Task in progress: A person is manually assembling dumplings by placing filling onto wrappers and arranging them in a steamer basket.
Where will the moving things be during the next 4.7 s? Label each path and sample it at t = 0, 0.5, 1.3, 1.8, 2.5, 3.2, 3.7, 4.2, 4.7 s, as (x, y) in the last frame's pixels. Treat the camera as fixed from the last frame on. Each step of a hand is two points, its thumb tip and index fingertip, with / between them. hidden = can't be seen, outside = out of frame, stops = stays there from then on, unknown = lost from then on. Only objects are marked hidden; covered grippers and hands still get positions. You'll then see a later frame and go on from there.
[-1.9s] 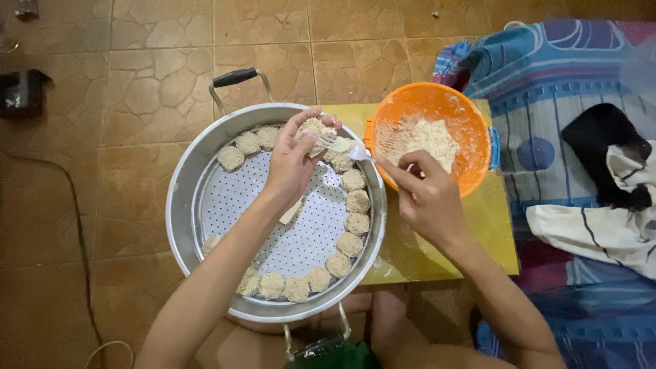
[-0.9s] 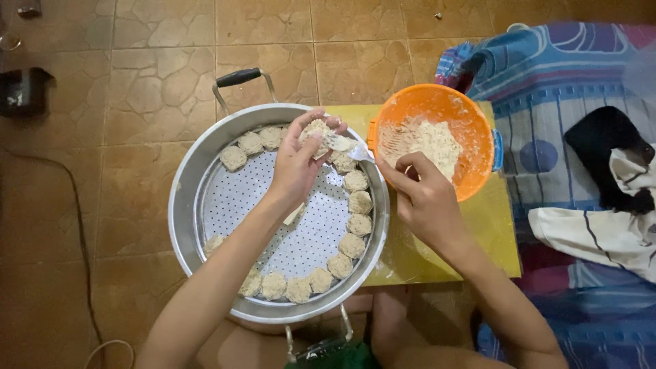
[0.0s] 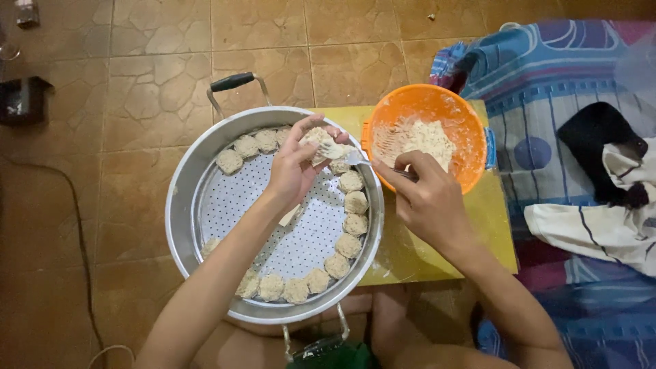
metal fork: (365, 161) (373, 150) (365, 155) (362, 154) (412, 136) (420, 161) (417, 160) (422, 164) (436, 180)
left hand: (314, 147)/(318, 118) (310, 142)/(319, 120) (306, 131)/(323, 119) (295, 129)/(322, 126) (312, 143)/(305, 119) (316, 142)/(319, 126) (322, 146)/(324, 129) stops
right hand: (404, 176)/(374, 165) (413, 170)/(388, 155) (403, 176)/(375, 158) (404, 176)/(375, 162) (452, 161)/(423, 142) (434, 159)/(438, 165) (427, 159)/(423, 157) (434, 167)/(428, 161) (455, 180)/(452, 181)

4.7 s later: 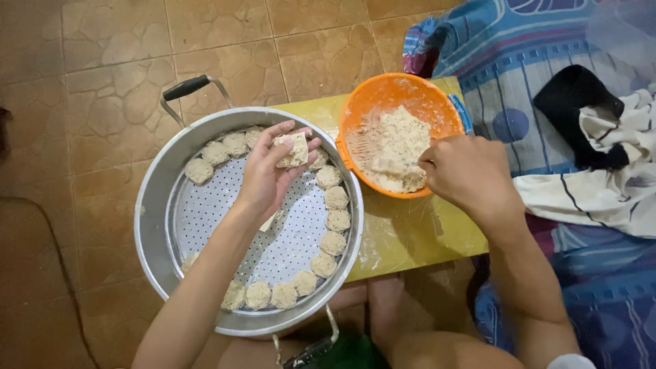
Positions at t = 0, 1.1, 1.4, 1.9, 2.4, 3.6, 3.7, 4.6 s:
metal fork: (412, 167) (392, 157) (396, 130) (337, 164) (344, 167) (350, 158) (365, 147) (342, 158)
left hand: (289, 145)/(290, 126) (291, 143)/(299, 127) (274, 131)/(296, 124) (293, 151)/(295, 124) (297, 151)/(298, 125) (292, 152)/(304, 127) (290, 150)/(305, 126) (291, 156)/(303, 120)
right hand: (431, 165)/(428, 166) (405, 155)/(398, 154) (415, 140)/(411, 137) (372, 174)/(344, 166) (387, 177)/(357, 168) (397, 173)/(365, 161) (408, 163)/(380, 149) (386, 162)/(353, 159)

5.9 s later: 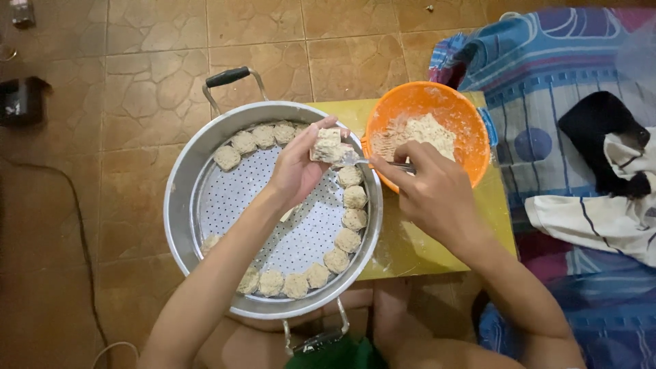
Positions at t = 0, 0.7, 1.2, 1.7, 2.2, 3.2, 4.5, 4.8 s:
metal fork: (365, 161) (348, 165) (348, 160) (341, 174) (437, 155) (415, 152) (390, 156) (371, 159)
dumpling with pale filling: (327, 146) (309, 137) (304, 137) (303, 136) (324, 146) (328, 149) (317, 141) (323, 150)
left hand: (315, 130)/(334, 118) (291, 120)/(310, 114) (276, 125)/(305, 118) (279, 120)/(304, 115) (316, 128)/(325, 125) (311, 123)/(337, 126) (318, 134)/(323, 114) (319, 143)/(325, 120)
right hand: (408, 172)/(370, 160) (381, 186)/(358, 172) (385, 190)/(360, 168) (374, 201)/(352, 183) (454, 162)/(453, 162) (432, 158)/(420, 155) (419, 172)/(404, 162) (413, 175)/(385, 163)

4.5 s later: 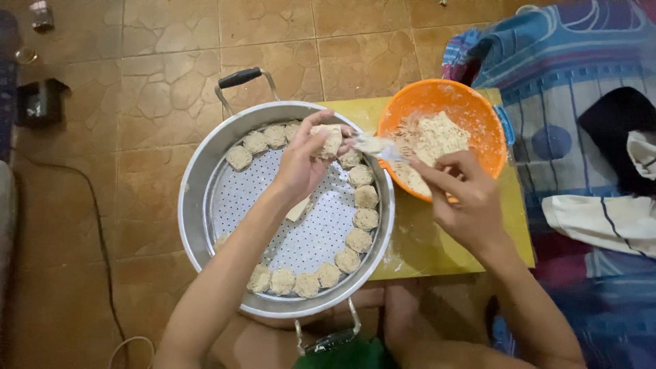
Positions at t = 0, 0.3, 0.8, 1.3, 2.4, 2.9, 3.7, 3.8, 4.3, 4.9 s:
metal fork: (400, 156) (380, 159) (382, 164) (381, 162) (382, 172) stops
dumpling with pale filling: (326, 140) (332, 149) (334, 154) (338, 157) (338, 168) (336, 171) (333, 173) (332, 173) (329, 171) (325, 172)
left hand: (326, 133)/(332, 113) (327, 142)/(334, 118) (330, 143)/(339, 114) (332, 147)/(347, 123) (337, 145)/(353, 156) (340, 147)/(352, 159) (339, 151)/(350, 162) (340, 150)/(353, 160) (339, 145)/(346, 164) (336, 143)/(341, 169)
right hand: (430, 172)/(413, 162) (424, 175)/(394, 163) (425, 183)/(398, 170) (421, 180)/(395, 167) (426, 188)/(394, 177) (434, 189)/(397, 174) (431, 197)/(395, 183) stops

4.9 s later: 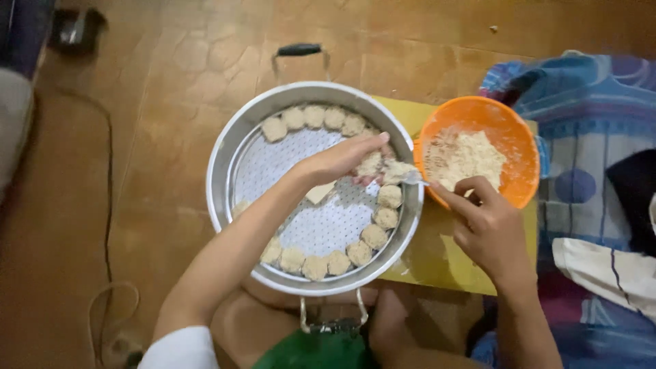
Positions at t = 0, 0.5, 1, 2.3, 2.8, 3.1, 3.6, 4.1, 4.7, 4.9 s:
metal fork: (420, 180) (426, 191) (417, 196) (406, 204) (407, 202) (401, 197) (396, 188) (399, 185) (394, 183) (393, 183)
dumpling with pale filling: (370, 163) (367, 180) (355, 194) (357, 185) (355, 181) (354, 170) (349, 165) (347, 163) (354, 181) (351, 178)
left hand: (389, 137)/(385, 163) (389, 153)/(380, 178) (362, 177)/(376, 168) (360, 159)/(376, 171) (358, 153)/(367, 167) (353, 142)/(361, 155) (349, 143)/(361, 150) (345, 138)/(353, 146) (349, 152)/(359, 170) (352, 153)/(356, 167)
right hand: (466, 206)/(435, 186) (466, 218)/(439, 203) (446, 209)/(428, 200) (436, 223)/(418, 214) (437, 222)/(415, 207) (424, 213)/(405, 204) (421, 212)/(402, 199) (421, 208)/(405, 194) (414, 201)/(403, 189) (416, 198)/(401, 189)

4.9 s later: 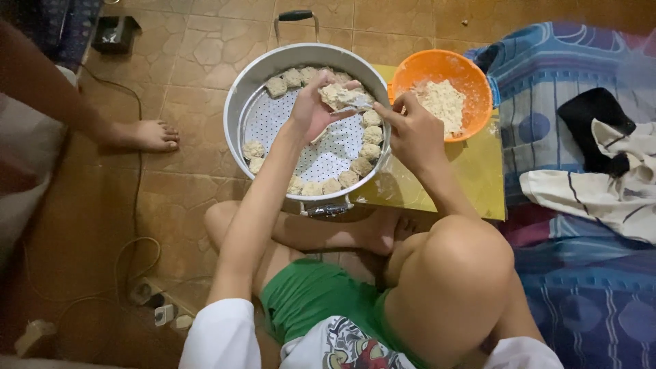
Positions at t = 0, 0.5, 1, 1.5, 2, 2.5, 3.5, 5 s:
metal fork: (367, 105) (353, 105) (356, 105) (366, 102) (358, 107) (359, 104) (360, 106) hidden
dumpling with pale filling: (332, 96) (324, 96) (324, 94) (328, 88) (322, 91) (324, 90) (323, 90) (347, 78)
left hand: (331, 74)/(335, 86) (317, 66)/(334, 76) (312, 65)/(327, 68) (319, 63)/(341, 70) (315, 68)/(330, 78) (316, 66)/(333, 73) (317, 66)/(330, 77) (355, 63)/(360, 64)
right hand: (386, 116)/(373, 108) (382, 127)/(363, 116) (384, 122)/(362, 110) (389, 120)/(370, 104) (382, 127)/(364, 114) (385, 124)/(365, 111) (384, 124)/(363, 112) (463, 71)/(467, 77)

